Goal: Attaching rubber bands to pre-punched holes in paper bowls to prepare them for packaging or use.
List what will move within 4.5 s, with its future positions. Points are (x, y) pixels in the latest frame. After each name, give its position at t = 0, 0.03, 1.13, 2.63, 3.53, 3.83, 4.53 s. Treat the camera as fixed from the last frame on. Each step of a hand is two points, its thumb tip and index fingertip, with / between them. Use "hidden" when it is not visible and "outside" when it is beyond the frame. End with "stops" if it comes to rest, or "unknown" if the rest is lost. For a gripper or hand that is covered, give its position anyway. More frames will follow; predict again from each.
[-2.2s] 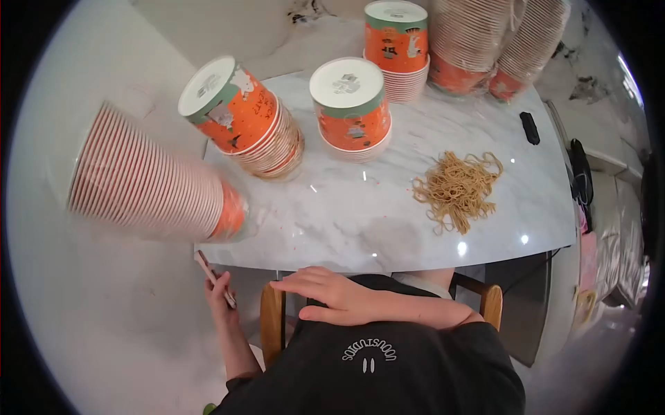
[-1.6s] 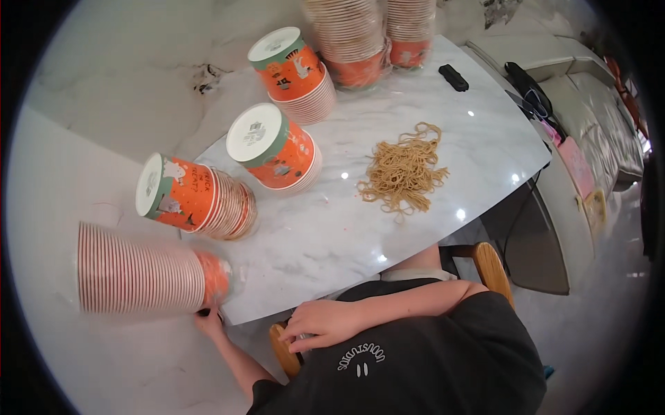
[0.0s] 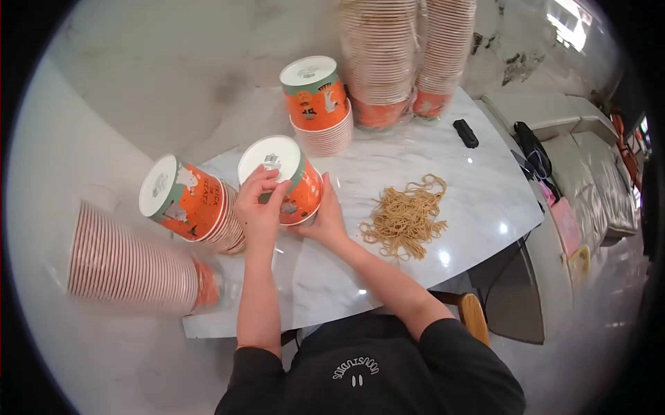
orange Halloween paper bowl: (283, 177) (280, 177) (288, 261) stops
orange Halloween paper bowl: hidden hidden (287, 163) (277, 157) (406, 139) stops
orange Halloween paper bowl: hidden hidden hidden hidden (289, 166) (285, 160) (257, 145)
short stack of orange paper bowls: (297, 201) (296, 201) (296, 185) (300, 186) (290, 182) (290, 182) (397, 88)
left hand: (287, 185)/(279, 187) (286, 184)/(278, 187) (245, 277)/(238, 268) (274, 178)/(268, 173) (312, 175)/(274, 126) (293, 170)/(252, 124) (213, 163)/(235, 148)
right hand: (288, 230)/(328, 173) (289, 231)/(327, 174) (313, 208)/(339, 174) (285, 215)/(328, 159) (405, 177)/(407, 168) (339, 207)/(358, 135) (467, 109)/(463, 97)

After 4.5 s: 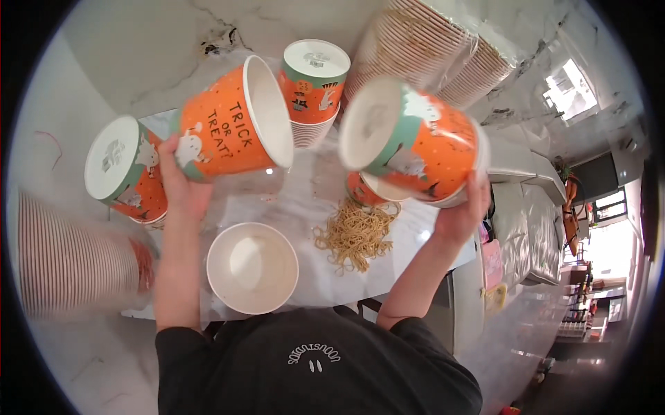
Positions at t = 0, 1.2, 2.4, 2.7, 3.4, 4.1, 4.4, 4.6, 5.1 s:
orange Halloween paper bowl: (234, 121) (217, 157) stops
orange Halloween paper bowl: (400, 135) (376, 184) (323, 153) (339, 151) (357, 152) stops
orange Halloween paper bowl: hidden hidden (483, 193) (440, 163) (343, 176) (360, 210) (312, 155) (303, 160) (282, 164)
short stack of orange paper bowls: (426, 145) (420, 179) (501, 195) (465, 171) (387, 167) (442, 181) (472, 70) (330, 32) (310, 54)
left hand: (181, 135)/(209, 118) (372, 242)/(370, 121) (313, 199)/(306, 125) (316, 193)/(309, 137) (341, 232)/(331, 129) (352, 270)/(337, 159) (306, 210)/(257, 121) (289, 211)/(262, 125) (258, 222)/(257, 155)
right hand: (465, 176)/(465, 160) (415, 225)/(432, 216) (532, 263)/(539, 246) (498, 230)/(500, 207) (400, 205)/(398, 194) (501, 214)/(498, 196) (505, 137)/(500, 110) (395, 58)/(376, 41) (349, 79)/(354, 76)

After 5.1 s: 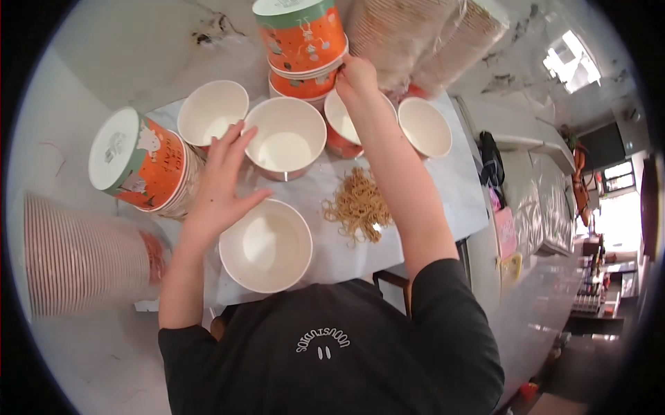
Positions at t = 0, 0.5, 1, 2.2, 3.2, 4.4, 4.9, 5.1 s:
orange Halloween paper bowl: (266, 246) (266, 246) (266, 246) (266, 246) (266, 246) (286, 247) (287, 252) (288, 254)
short stack of orange paper bowls: (302, 33) (307, 78) stops
tan rubber band string: hidden hidden hidden (323, 255) (360, 235) (310, 245) (308, 250) (309, 252)
left hand: (264, 197)/(257, 130) (274, 308)/(255, 257) (356, 266)/(357, 246) (316, 260)/(316, 266) (309, 227)/(275, 189) (309, 281)/(296, 236) (296, 258)/(301, 245) (301, 260)/(304, 251)
right hand: (343, 53)/(348, 50) (378, 161)/(378, 159) (362, 181)/(364, 178) (331, 259)/(317, 242) (339, 233)/(341, 227) (315, 246)/(312, 237) (316, 255)/(315, 245) (318, 256)/(317, 247)

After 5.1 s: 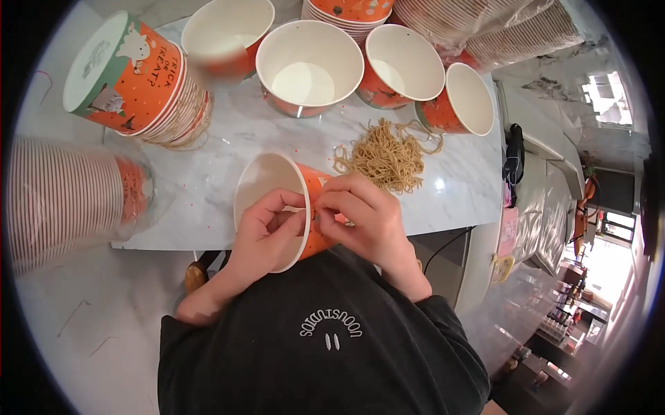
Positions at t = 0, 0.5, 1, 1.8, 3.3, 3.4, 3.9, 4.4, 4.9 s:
orange Halloween paper bowl: (289, 210) (288, 214) (296, 207) (302, 226) (313, 229) (313, 228) (316, 223) (314, 218) (310, 224)
tan rubber band string: (314, 209) (311, 213) (316, 215) (326, 199) (288, 176) (287, 176) (290, 175) (307, 164) (293, 173)
left hand: (301, 216)/(308, 205) (301, 213)/(304, 207) (297, 220)/(296, 215) (320, 217)/(321, 205) (290, 169)/(282, 139) (291, 180)/(291, 145) (288, 174)/(290, 160) (296, 175)/(293, 170) (289, 160)/(295, 170)
right hand: (324, 216)/(325, 205) (324, 221)/(322, 206) (330, 223)/(330, 196) (334, 208)/(331, 187) (294, 166)/(291, 157) (294, 170)/(292, 160) (309, 166)/(306, 161) (313, 168)/(319, 161) (303, 177)/(304, 172)

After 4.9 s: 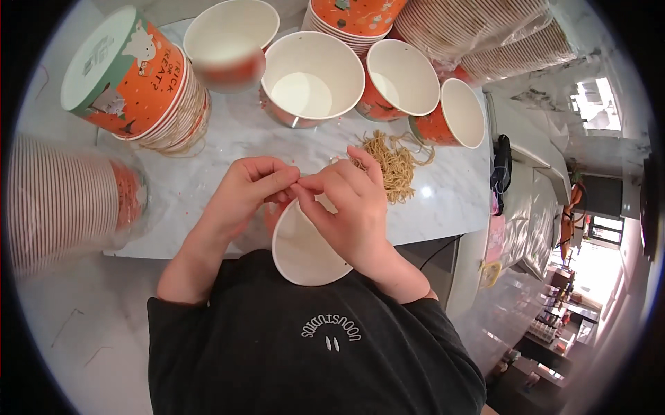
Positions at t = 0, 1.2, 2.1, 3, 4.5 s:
tan rubber band string: (295, 185) (304, 194) (291, 195) (296, 200) (312, 110)
left hand: (291, 172)/(296, 182) (291, 189)/(301, 194) (281, 194)/(282, 187) (285, 204)/(284, 196) (288, 201)/(285, 199)
right hand: (305, 189)/(307, 184) (311, 198)/(313, 194) (298, 206)/(300, 198) (304, 209)/(303, 201) (408, 158)/(369, 110)

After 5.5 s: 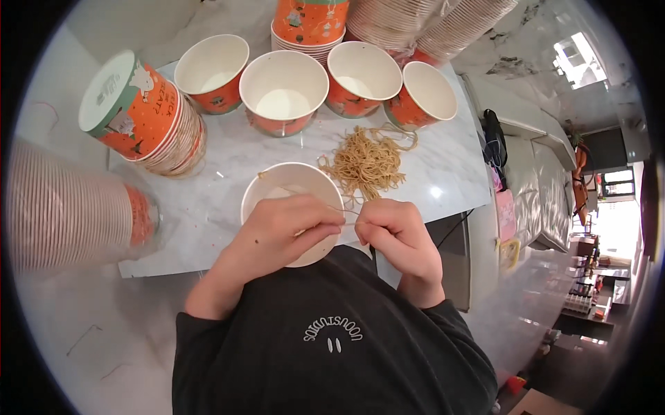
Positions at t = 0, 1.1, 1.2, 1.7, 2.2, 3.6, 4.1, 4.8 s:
orange Halloween paper bowl: (292, 210) (298, 221) (293, 215) (287, 228) (290, 198) (275, 202) (309, 247) (318, 237)
tan rubber band string: (345, 212) (345, 215) (329, 209) (307, 229) (314, 205) (310, 197) (303, 194) (302, 183)
left hand: (329, 231)/(342, 213) (313, 265)/(318, 247) (306, 259)/(312, 239) (294, 253)/(294, 212) (307, 232)/(309, 194) (298, 199)/(299, 192) (293, 202)/(305, 174) (289, 177)/(290, 169)
right hand: (364, 229)/(366, 239) (400, 247)/(405, 249) (377, 252)/(382, 254) (316, 234)/(318, 229) (326, 209)/(326, 204) (308, 209)/(311, 191) (315, 202)/(312, 197) (321, 190)/(321, 186)

